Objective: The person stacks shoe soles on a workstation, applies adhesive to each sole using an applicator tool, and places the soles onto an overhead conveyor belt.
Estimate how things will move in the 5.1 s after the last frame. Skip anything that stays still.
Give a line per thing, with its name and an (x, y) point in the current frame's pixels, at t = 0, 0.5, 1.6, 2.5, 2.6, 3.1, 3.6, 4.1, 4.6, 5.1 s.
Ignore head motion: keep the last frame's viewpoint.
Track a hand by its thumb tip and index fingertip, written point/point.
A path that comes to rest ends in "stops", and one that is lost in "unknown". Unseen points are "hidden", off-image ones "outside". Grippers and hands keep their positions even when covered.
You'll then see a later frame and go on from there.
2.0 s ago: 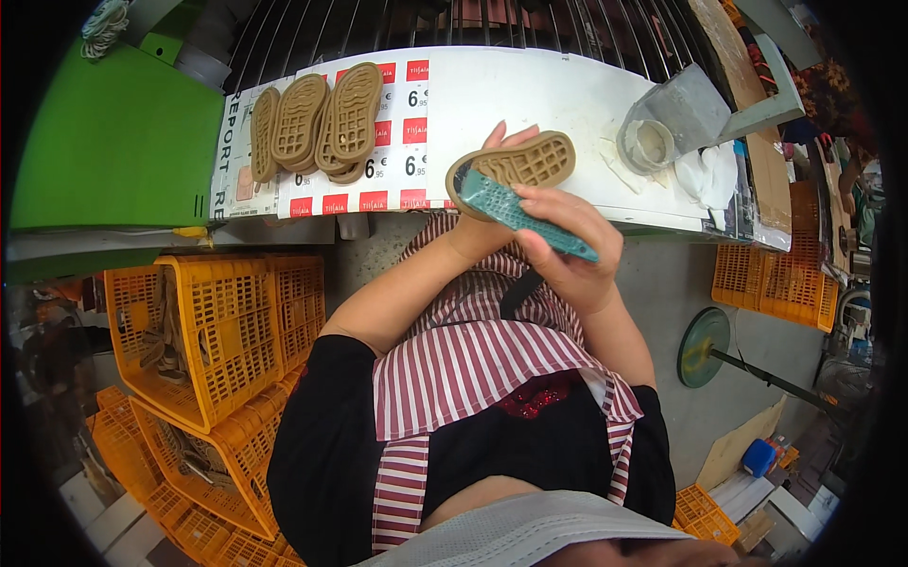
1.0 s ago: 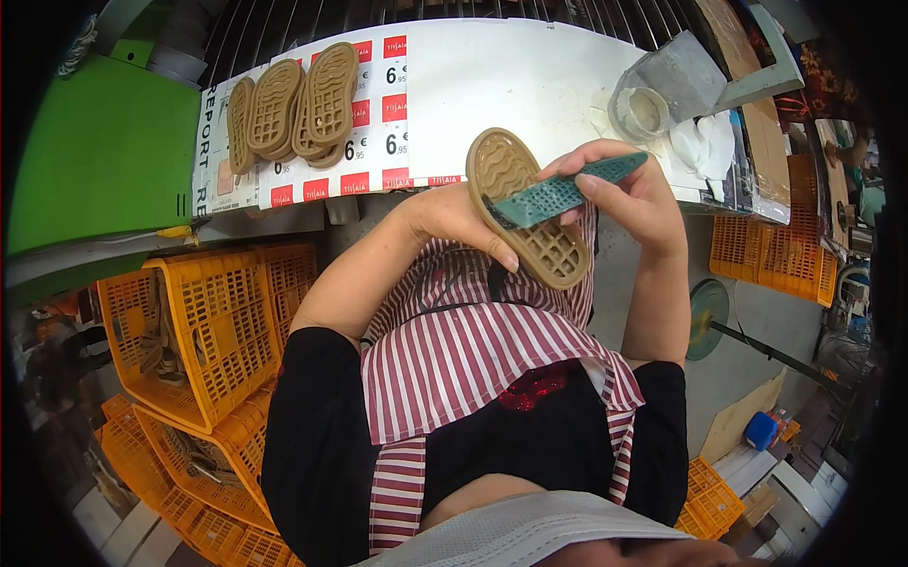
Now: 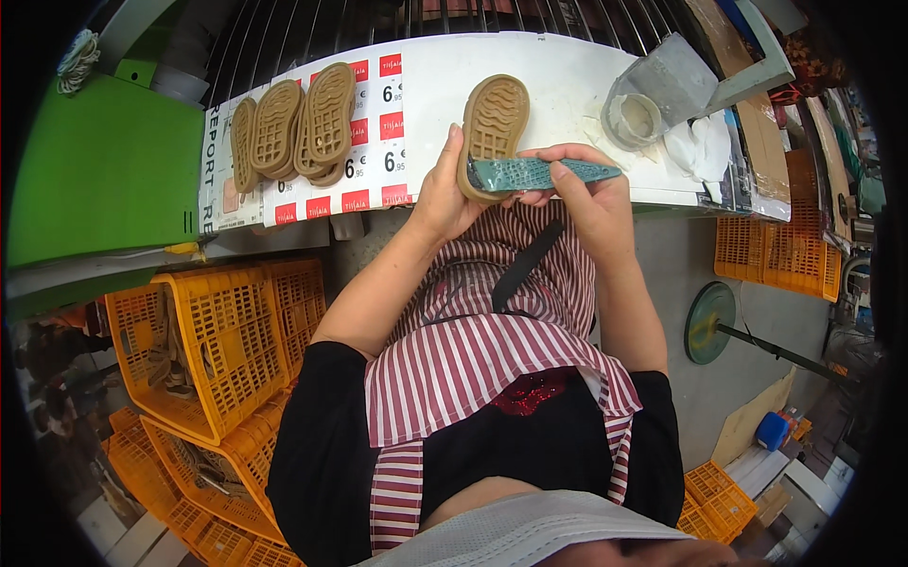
teal adhesive brush: (541, 174) (543, 187) (580, 156) (565, 147) stops
tan rubber shoe sole: (492, 137) (524, 196) (502, 146) (463, 111) stops
left hand: (450, 130)/(507, 131) (497, 156)/(542, 187) (461, 132)/(516, 144) (421, 116)/(459, 113) (418, 117)/(457, 114) (417, 122)/(454, 112) stops
right hand: (554, 165)/(540, 152) (550, 170)/(531, 165) (591, 163)/(583, 145) (587, 148)/(579, 135) (583, 148)/(576, 135) (582, 148)/(573, 135) (577, 143)/(568, 131) (581, 146)/(573, 134) stops

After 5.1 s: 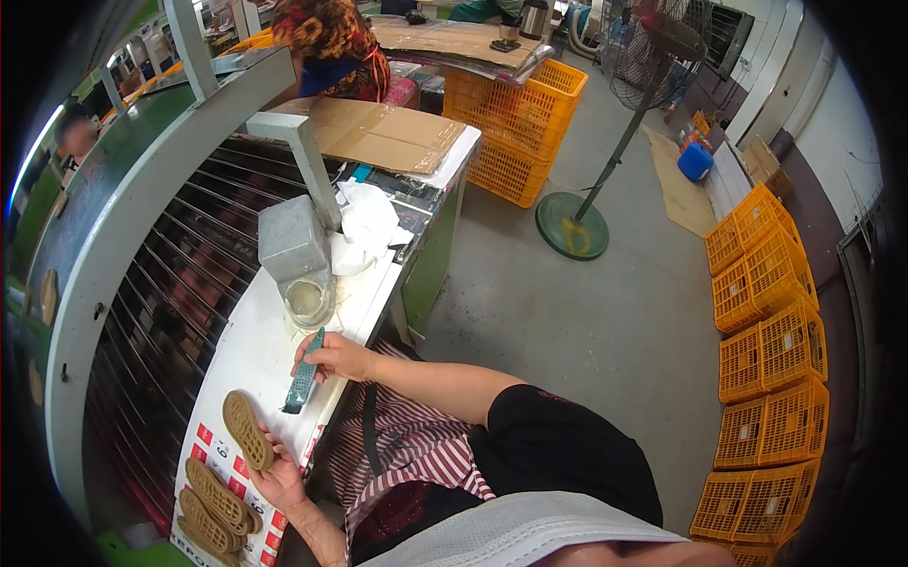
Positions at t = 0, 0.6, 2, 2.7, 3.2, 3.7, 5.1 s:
teal adhesive brush: (305, 374) (313, 369) (310, 376) (311, 373) (312, 371) (312, 371) (320, 347)
left hand: (245, 454)/(250, 426) (248, 451)/(252, 423) (234, 445)/(243, 435) (244, 463)/(243, 451) (241, 465)/(243, 452) (287, 457)/(300, 435) (520, 432)/(514, 406)
right hand: (307, 359)/(299, 359) (317, 350)/(309, 348) (313, 353)/(304, 354) (316, 351)/(307, 350) (316, 350)/(307, 349) (316, 349)/(307, 348) (320, 329)/(312, 329)

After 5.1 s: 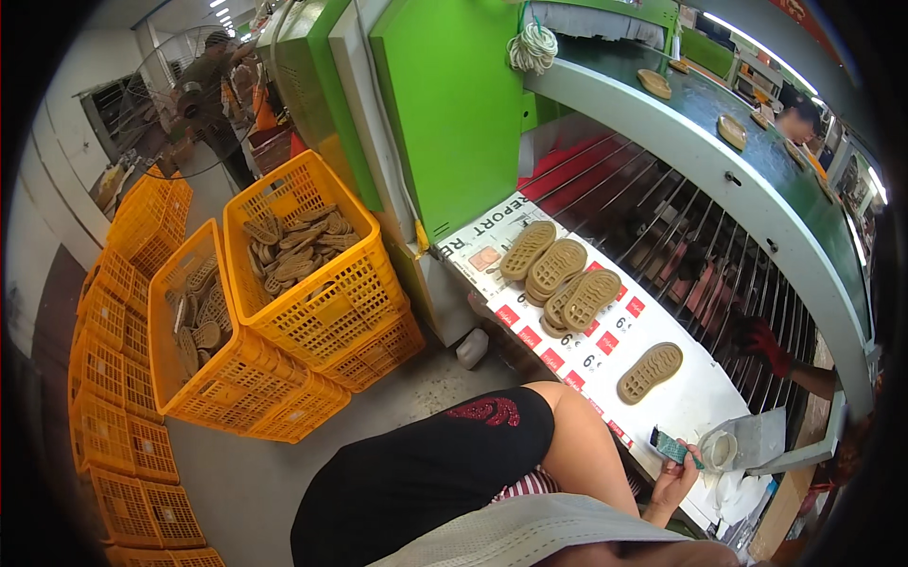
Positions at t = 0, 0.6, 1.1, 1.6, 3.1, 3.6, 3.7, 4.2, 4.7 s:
tan rubber shoe sole: (556, 266) (556, 266) (556, 266) (556, 266) (556, 266) (556, 266) (556, 266) (558, 260) (575, 253)
left hand: outside outside (629, 359)/(643, 338) (603, 397)/(609, 336) (801, 266)/(801, 208) (583, 274)/(578, 246) (564, 265)/(551, 238) (553, 272)/(537, 247) (569, 258)/(557, 249)

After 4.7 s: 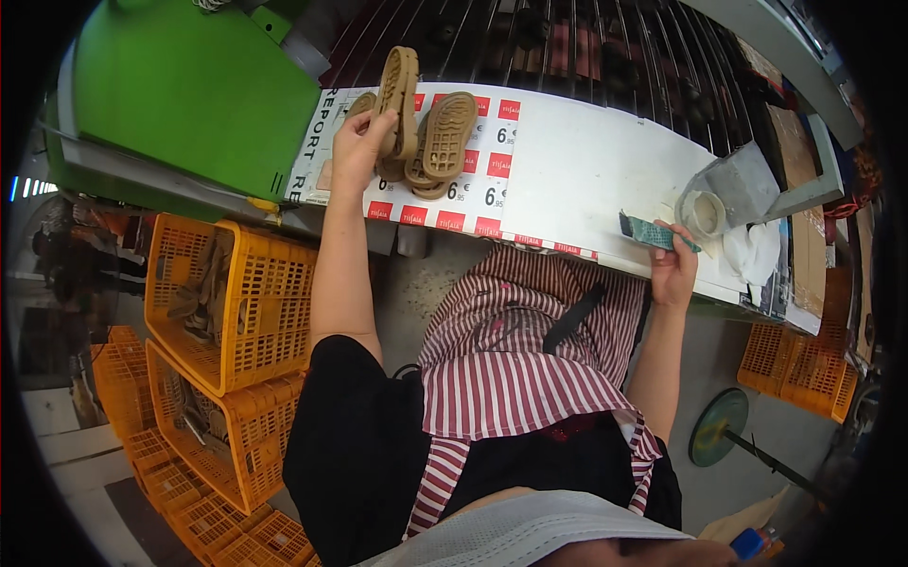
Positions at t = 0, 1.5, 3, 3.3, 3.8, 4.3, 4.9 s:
teal adhesive brush: (654, 234) (721, 237) (695, 254) (663, 244) (608, 250) (597, 256) (631, 259)
tan rubber shoe sole: (396, 105) (382, 87) (584, 204) (580, 219) (585, 221) (591, 226) (601, 271)
left hand: (393, 114)/(383, 112) (352, 107)/(367, 102) (614, 232)/(602, 164) (617, 241)/(623, 200) (616, 242)/(590, 176) (622, 256)/(618, 196) (599, 323)/(629, 279)
right hand: (678, 238)/(674, 225) (738, 246)/(732, 235) (698, 268)/(708, 260) (658, 255)/(674, 245) (603, 263)/(618, 250) (591, 273)/(609, 250) (651, 248)/(638, 239)

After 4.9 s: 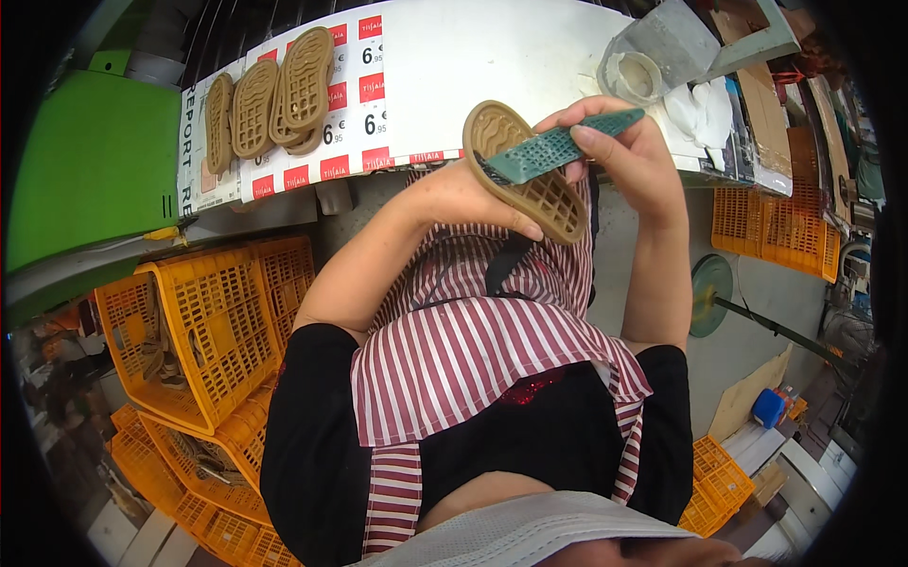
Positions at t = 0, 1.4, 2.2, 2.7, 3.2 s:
teal adhesive brush: (556, 147) (586, 142) (587, 115) (584, 108) (578, 114)
tan rubber shoe sole: (525, 172) (535, 155) (496, 105) outside hidden
left hand: (541, 233)/(563, 172) (499, 121)/(553, 142) (454, 97)/(506, 98) outside unknown
right hand: (579, 128)/(559, 121) (602, 132)/(581, 127) (603, 126)/(595, 106) (605, 113)/(601, 103) (599, 115)/(591, 106)

